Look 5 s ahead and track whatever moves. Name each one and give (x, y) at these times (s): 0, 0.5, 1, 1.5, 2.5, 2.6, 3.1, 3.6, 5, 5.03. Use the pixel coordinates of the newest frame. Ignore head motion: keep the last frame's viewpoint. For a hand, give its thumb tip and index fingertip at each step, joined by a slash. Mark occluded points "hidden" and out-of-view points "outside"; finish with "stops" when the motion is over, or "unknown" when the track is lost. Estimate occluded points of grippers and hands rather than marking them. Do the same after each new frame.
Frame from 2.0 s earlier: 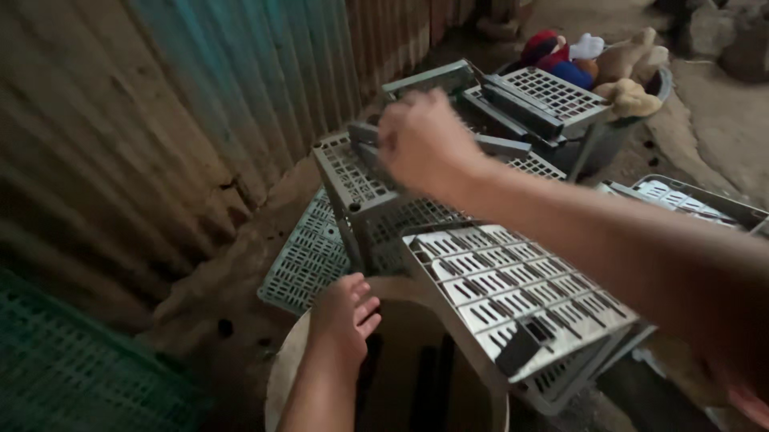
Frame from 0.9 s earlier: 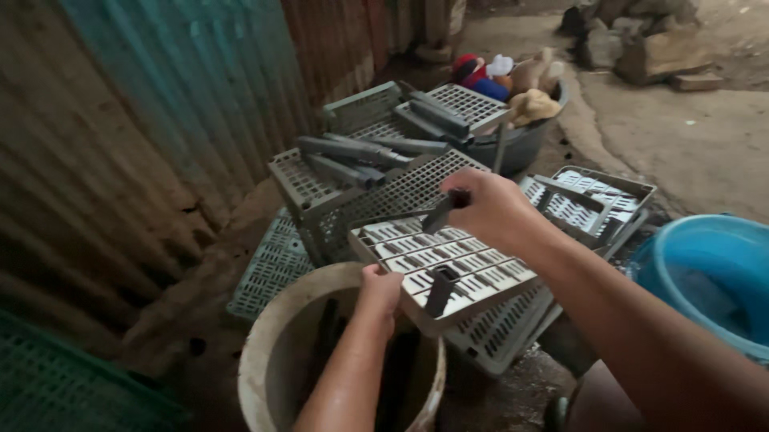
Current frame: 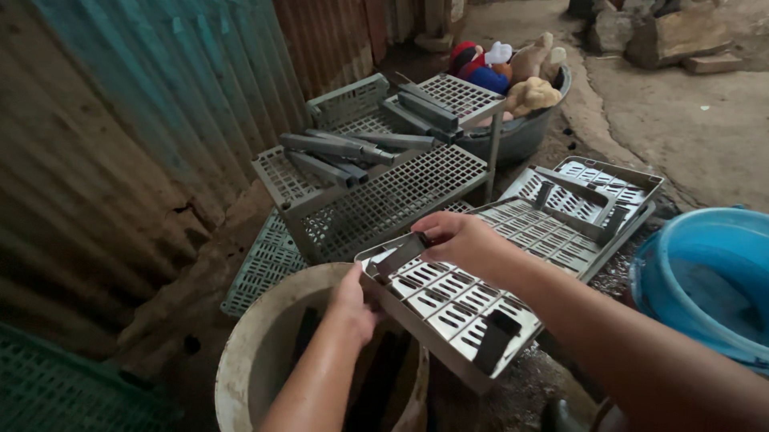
gray slotted shelf tray with legs: (493, 270) (484, 266) (473, 269) (466, 266) (469, 265) (470, 264) (473, 269) (466, 251) (465, 244) (465, 244)
dark gray square tube leg: (401, 254) (395, 256) (387, 264) (392, 267) (396, 268) (395, 268) (393, 266) (363, 233) (349, 221) (349, 221)
left hand: (362, 259)/(383, 261) (368, 249)/(403, 256) (375, 239)/(406, 257) (389, 233)/(415, 254) (397, 242)/(408, 254) (396, 241)/(409, 255) (389, 231)/(418, 257) (398, 250)/(409, 258) (374, 238)/(399, 255) (372, 239)/(396, 256)
right hand: (427, 258)/(417, 230) (414, 254)/(402, 226) (393, 257)/(382, 234) (404, 240)/(400, 252) (406, 243)/(403, 276) (406, 243)/(403, 277) (437, 276)/(442, 277) (442, 282)/(439, 296) (436, 261)/(430, 289) (436, 264)/(433, 283)

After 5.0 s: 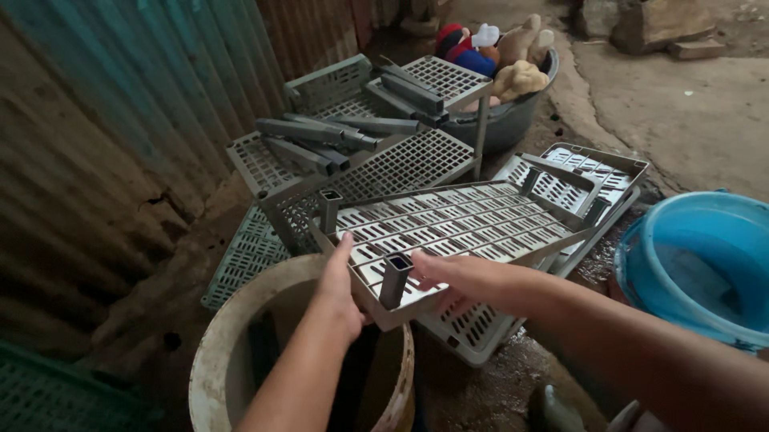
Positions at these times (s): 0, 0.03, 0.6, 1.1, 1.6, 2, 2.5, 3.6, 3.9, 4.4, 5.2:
dark gray square tube leg: (329, 211) (328, 211) (330, 214) (332, 212) (346, 226) (343, 227) (339, 227) stops
left hand: (356, 229)/(383, 246) (353, 230)/(380, 246) (353, 243)/(371, 246) (314, 310)/(318, 320) (321, 241)/(334, 252) (320, 240)/(345, 248) (330, 311)/(343, 319) (345, 289)/(383, 283) (331, 317)/(354, 316) (320, 236)/(323, 240) (323, 295)/(343, 295)
right hand: (420, 251)/(415, 281) (420, 255)/(418, 274) (399, 236)/(403, 265) (396, 240)/(403, 271) (408, 254)/(416, 284) (398, 273)/(408, 295) (403, 275)/(405, 293) (417, 293)/(416, 292) (413, 279)/(405, 281) (407, 271)/(406, 273) (409, 271)/(406, 275)

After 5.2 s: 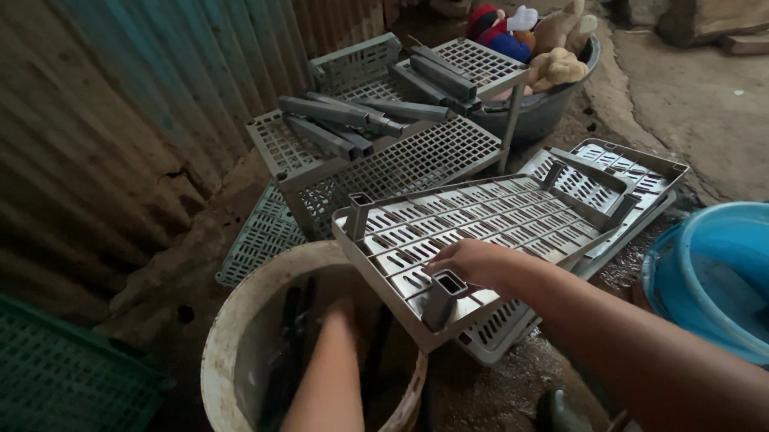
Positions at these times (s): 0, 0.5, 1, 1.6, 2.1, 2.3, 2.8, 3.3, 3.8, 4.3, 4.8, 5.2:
gray slotted shelf tray with legs: (469, 234) (468, 240) (471, 237) (470, 246) (492, 240) (493, 241) (603, 99) outside (735, 222) (762, 248) outside outside
left hand: (337, 283)/(357, 284) (369, 260)/(383, 273) (350, 264)/(368, 268) (360, 299)/(371, 305) (427, 265)/(431, 273) (426, 259)/(430, 257) (433, 249)/(437, 242) (495, 268)/(490, 263) (451, 261)/(443, 277) (495, 268)/(502, 271) (649, 206)/(632, 203) outside
right hand: (429, 269)/(425, 272) (438, 276)/(422, 276) (449, 273)/(435, 271) (453, 268)/(451, 267) (482, 344)/(472, 301) (473, 327)/(472, 300) (636, 165)/(651, 150) outside outside outside outside/(748, 221) outside

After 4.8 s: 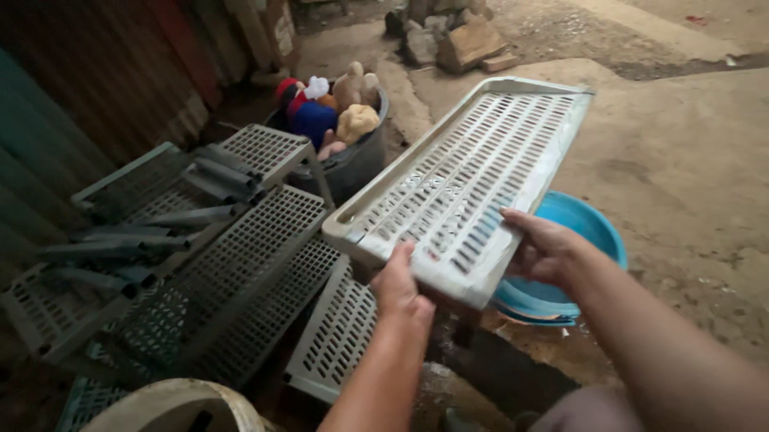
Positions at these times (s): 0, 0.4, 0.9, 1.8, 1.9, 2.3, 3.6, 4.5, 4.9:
gray slotted shelf tray with legs: (469, 180) (641, 207) outside (581, 378) stops
gray slotted shelf tray: (342, 324) (342, 324) (342, 324) (342, 324) (342, 324) (342, 324) (342, 324) (342, 324) (219, 337)
left hand: (412, 243)/(410, 239) (564, 281)/(549, 283) (573, 289)/(568, 288) (537, 272)/(536, 273) (507, 268)/(506, 267) (384, 319)/(383, 313) (252, 338)/(272, 337) (261, 404)/(263, 404) (261, 398)/(263, 395)
right hand: (505, 213)/(495, 221) (661, 259)/(641, 255) outside outside (741, 311)/(745, 301) (485, 245)/(478, 241) (316, 340)/(309, 354) (401, 362)/(401, 368) (376, 366)/(378, 378)

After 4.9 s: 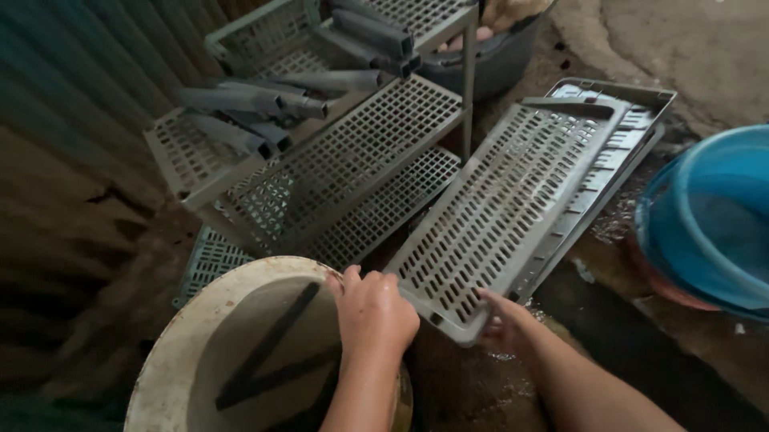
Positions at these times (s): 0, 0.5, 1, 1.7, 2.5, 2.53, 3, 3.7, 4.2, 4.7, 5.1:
gray slotted shelf tray: (505, 214) (510, 180) (594, 133) (538, 227) (471, 259) (474, 257) (537, 230) (546, 195) (589, 173) (597, 300) (597, 300)
wet gray-green rag: hidden hidden hidden hidden hidden hidden hidden hidden (722, 228) (741, 53) (472, 155)
left hand: (392, 296)/(391, 294) (421, 293)/(397, 256) (489, 251)/(470, 226) (417, 262)/(416, 254) (291, 263)/(290, 272) (294, 265)/(287, 269) (580, 242)/(575, 215) (661, 263)/(662, 250) (687, 240)/(684, 227) (651, 141)/(629, 138) (424, 149)/(414, 115)
right hand: (483, 294)/(478, 305) (508, 199)/(509, 208) (565, 98)/(539, 130) (517, 279)/(483, 262) (455, 295)/(425, 288) (460, 286)/(431, 279) (712, 231)/(702, 231) (678, 297)/(676, 301) (739, 208)/(724, 214) outside (497, 121)/(474, 124)

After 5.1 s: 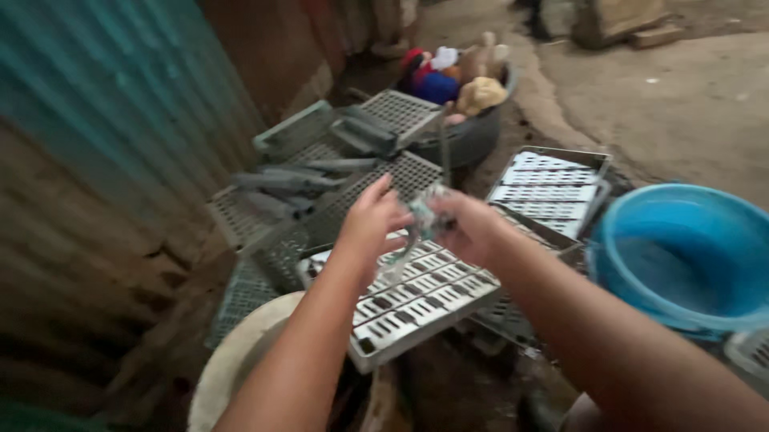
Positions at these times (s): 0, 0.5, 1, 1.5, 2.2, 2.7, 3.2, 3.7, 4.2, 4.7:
gray slotted shelf tray: (433, 276) (412, 259) (398, 259) (417, 255) (426, 256) (427, 257) (427, 258) (424, 258) stops
wet gray-green rag: (423, 216) (329, 259) (380, 292) (392, 297) stops
left hand: (393, 213)/(389, 192) (302, 280)/(307, 281) (315, 283)/(309, 271) (313, 281)/(312, 285) (314, 300)/(308, 294) (318, 291)/(317, 292) (328, 308)/(328, 309) (331, 302)/(321, 298) (319, 295)/(313, 291) (322, 279)/(320, 281)
right hand: (431, 196)/(420, 197) (331, 268)/(327, 249) (373, 280)/(383, 277) (383, 291)/(387, 278) (388, 295)/(385, 279) (392, 292)/(386, 280) (392, 295)/(386, 279) (387, 296)/(386, 280) (394, 292)/(387, 278) (398, 291)/(385, 280)

